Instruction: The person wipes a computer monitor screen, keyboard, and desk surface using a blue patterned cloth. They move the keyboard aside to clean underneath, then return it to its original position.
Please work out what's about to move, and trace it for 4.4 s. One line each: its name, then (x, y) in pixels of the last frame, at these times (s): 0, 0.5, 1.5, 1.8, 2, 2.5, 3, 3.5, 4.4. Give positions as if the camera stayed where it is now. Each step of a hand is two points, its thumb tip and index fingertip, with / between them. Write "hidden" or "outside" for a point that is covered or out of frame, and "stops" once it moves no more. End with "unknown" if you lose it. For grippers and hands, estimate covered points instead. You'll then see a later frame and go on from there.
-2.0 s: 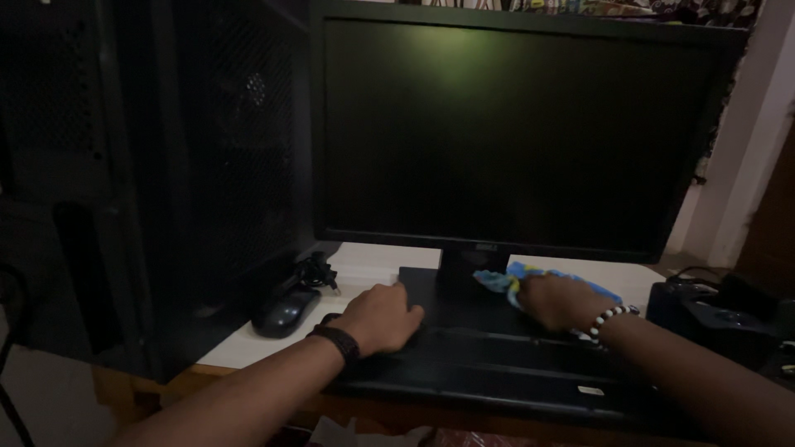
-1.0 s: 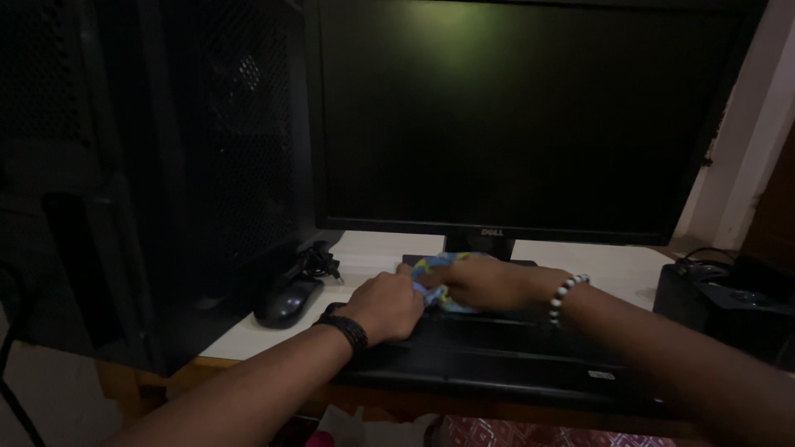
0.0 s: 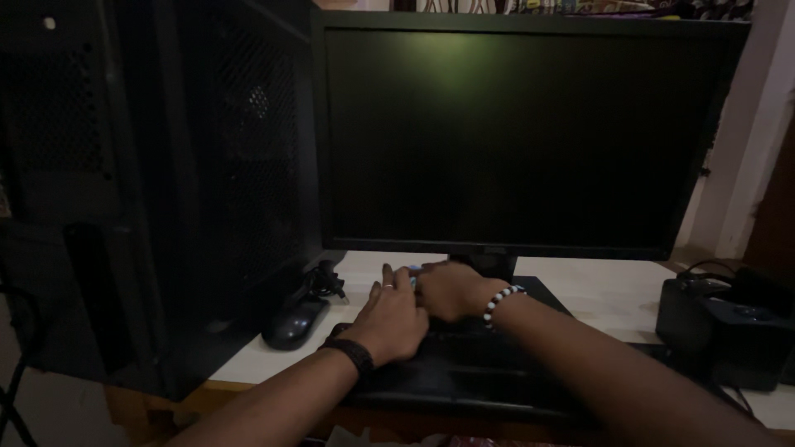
blue patterned cloth: (419, 276) (509, 308) (425, 306) (447, 308) (472, 307) (476, 316) (493, 296) (489, 299) (566, 163)
left hand: (419, 311)/(402, 272) (425, 315)/(401, 281) (412, 306)/(393, 265) (413, 298)/(396, 274) (422, 302)/(402, 284) (452, 312)/(438, 302) (424, 253)/(434, 265) (462, 230)/(461, 246) (392, 200)/(384, 187)
right hand: (414, 300)/(422, 295) (508, 309)/(524, 321) (437, 315)/(434, 301) (457, 313)/(435, 301) (483, 313)/(492, 313) (486, 314)/(480, 314) (528, 249)/(513, 229) (485, 284)/(490, 261) (627, 92)/(605, 99)

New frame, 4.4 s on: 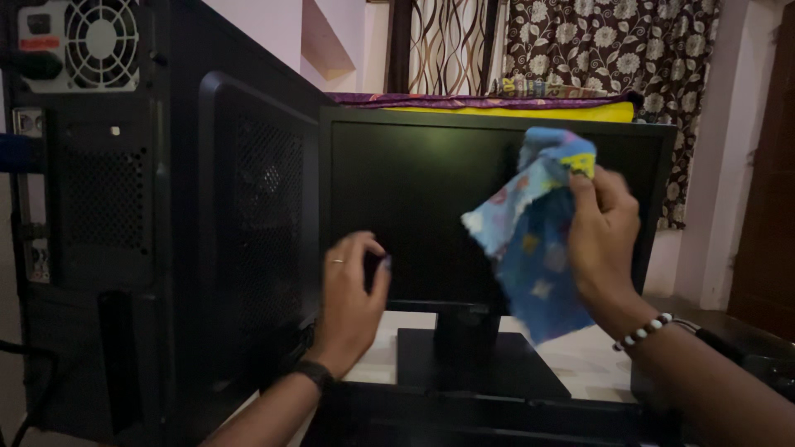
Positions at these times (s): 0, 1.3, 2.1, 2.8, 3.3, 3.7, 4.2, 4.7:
blue patterned cloth: (537, 233) (385, 253) (499, 239) (650, 216) (626, 297) (526, 303) (423, 308) (376, 315)
left hand: (386, 263)/(379, 252) (319, 233)/(324, 236) (341, 273)/(315, 227) (343, 272)/(317, 234) (343, 270)/(321, 241) (342, 271)/(319, 241) (341, 272)/(314, 238) (335, 279)/(307, 252)
right hand: (580, 178)/(565, 181) (350, 293)/(337, 249) (474, 267)/(469, 228) (612, 213)/(646, 200) (645, 282)/(648, 292) (552, 277)/(529, 281) (456, 278)/(432, 287) (417, 270)/(393, 288)

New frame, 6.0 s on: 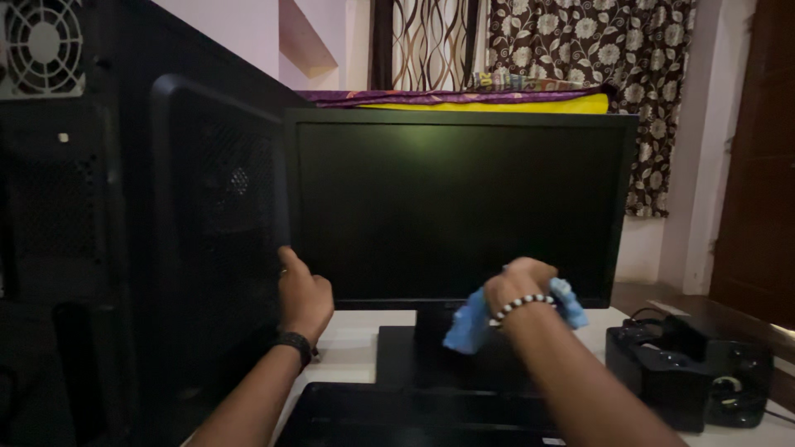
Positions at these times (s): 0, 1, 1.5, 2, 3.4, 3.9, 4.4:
blue patterned cloth: (503, 310) (477, 310) (545, 309) (443, 306) (378, 277) (385, 255) (293, 220)
left hand: (313, 277)/(287, 250) (317, 281)/(293, 247) (317, 289)/(292, 249) (338, 307)/(299, 296) (333, 268)/(357, 304) (342, 230)/(360, 241) (293, 213)/(285, 194)
right hand: (557, 265)/(534, 289) (562, 264)/(538, 289) (597, 263)/(584, 282) (471, 264)/(466, 273) (409, 248)/(397, 244) (422, 221)/(409, 233) (456, 209)/(463, 199)

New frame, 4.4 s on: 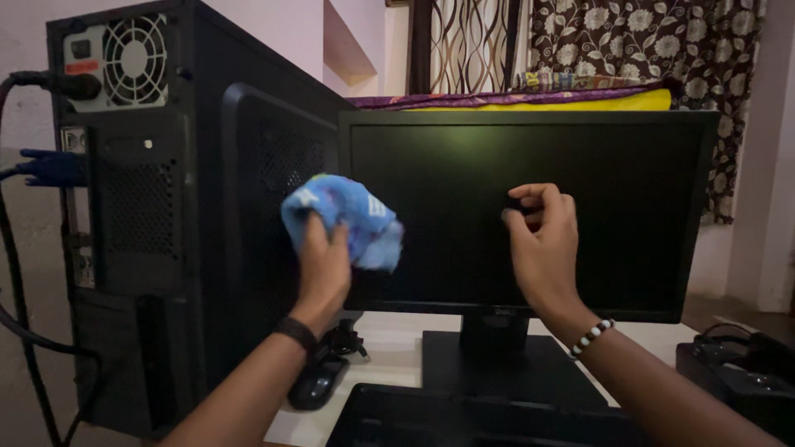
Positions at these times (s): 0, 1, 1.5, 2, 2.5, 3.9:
blue patterned cloth: (343, 221) (331, 222) (345, 274) (368, 297) (398, 307) (459, 302)
left hand: (344, 214)/(336, 196) (344, 232)/(333, 213) (351, 291)/(350, 279) (378, 300)/(382, 304) (416, 309)/(417, 313) (475, 306)/(462, 304)
right hand: (507, 211)/(514, 201) (479, 302)/(463, 260) (495, 314)/(467, 271) (498, 314)/(466, 268) (497, 311)/(464, 268) (487, 322)/(471, 279)

